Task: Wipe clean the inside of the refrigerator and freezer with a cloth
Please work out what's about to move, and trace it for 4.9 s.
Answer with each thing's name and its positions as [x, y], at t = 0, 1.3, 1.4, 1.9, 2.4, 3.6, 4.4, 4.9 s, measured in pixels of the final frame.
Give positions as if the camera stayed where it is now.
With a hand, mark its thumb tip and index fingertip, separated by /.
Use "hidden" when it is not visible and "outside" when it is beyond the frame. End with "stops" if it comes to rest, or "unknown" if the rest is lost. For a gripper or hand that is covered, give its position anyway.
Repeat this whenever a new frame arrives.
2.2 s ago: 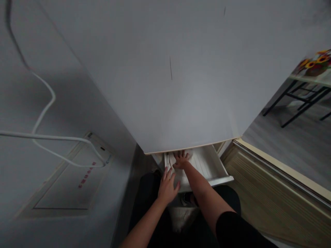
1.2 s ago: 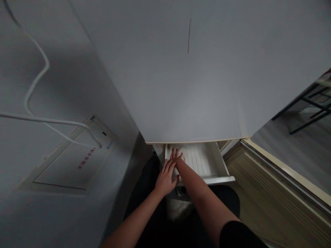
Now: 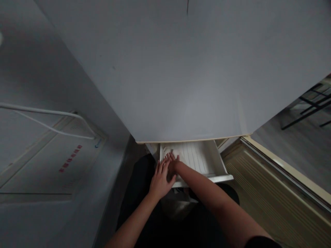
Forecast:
white cleaning cloth: hidden hidden [171, 174] [194, 173] [163, 153] [212, 164] [216, 148] [208, 166]

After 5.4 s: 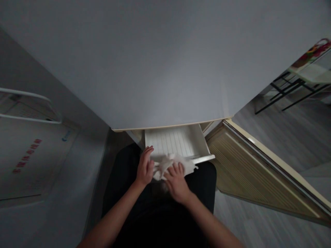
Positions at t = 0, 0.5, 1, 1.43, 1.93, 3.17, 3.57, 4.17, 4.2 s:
white cleaning cloth: [173, 166] [209, 152] [175, 164] [140, 176] [215, 154] [203, 164] [146, 176] [198, 151] [196, 149]
white plastic freezer drawer: [176, 144] [173, 146] [175, 145] [175, 145] [174, 145] [176, 145] [176, 145] [175, 138] [175, 136]
left hand: [151, 161]/[153, 150] [157, 166]/[158, 159] [169, 178]/[169, 164] [165, 179]/[166, 162] [164, 177]/[165, 163] [174, 182]/[182, 173] [169, 190]/[179, 180] [167, 165]/[175, 156] [167, 162]/[174, 152]
right hand: [167, 179]/[163, 173] [199, 158]/[201, 153] unknown

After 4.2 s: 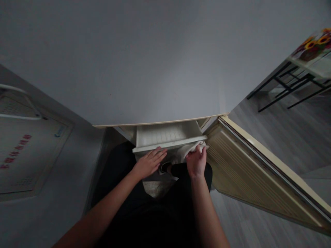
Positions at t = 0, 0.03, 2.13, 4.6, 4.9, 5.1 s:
white cleaning cloth: [190, 150] [189, 148] [155, 147] [180, 153] [177, 159] [176, 161]
white plastic freezer drawer: [169, 136] [168, 134] [165, 128] stops
white plastic freezer drawer: hidden hidden [170, 136] [167, 138] [168, 144] [168, 148]
left hand: [159, 164]/[167, 154] [159, 160]/[166, 150] [161, 170]/[167, 157] [161, 141]/[164, 143] unknown
right hand: [204, 146]/[195, 140] [202, 143]/[193, 138] [159, 157]/[151, 149] [189, 146]/[185, 143] [185, 152]/[181, 150] [184, 153]/[178, 150]

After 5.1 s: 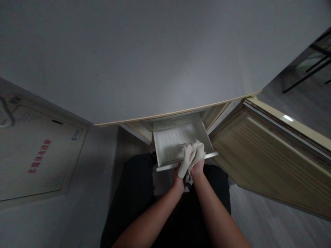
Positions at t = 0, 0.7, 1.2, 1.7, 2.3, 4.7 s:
white cleaning cloth: [190, 157] [189, 136] [162, 139] [185, 133] [165, 138] hidden
left hand: [181, 162]/[184, 164] [167, 156]/[162, 149] stops
right hand: [199, 148]/[191, 144] [188, 131]/[182, 131] [162, 149]/[160, 139] [188, 128]/[186, 127] [166, 140]/[169, 130] unknown

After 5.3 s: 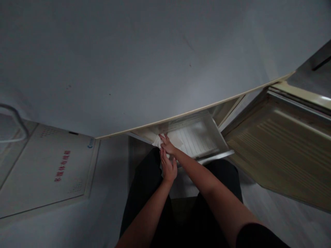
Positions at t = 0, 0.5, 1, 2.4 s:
white cleaning cloth: [159, 143] [170, 157] [181, 161] [214, 123]
white plastic freezer drawer: [195, 140] [194, 142] [192, 143] [189, 144]
left hand: [173, 159]/[165, 150] [161, 160]/[155, 151] [177, 161]/[176, 153] [188, 166]/[181, 155]
right hand: [161, 145]/[159, 137] [166, 172]/[164, 156] [184, 173]/[181, 170] [214, 131]/[213, 123]

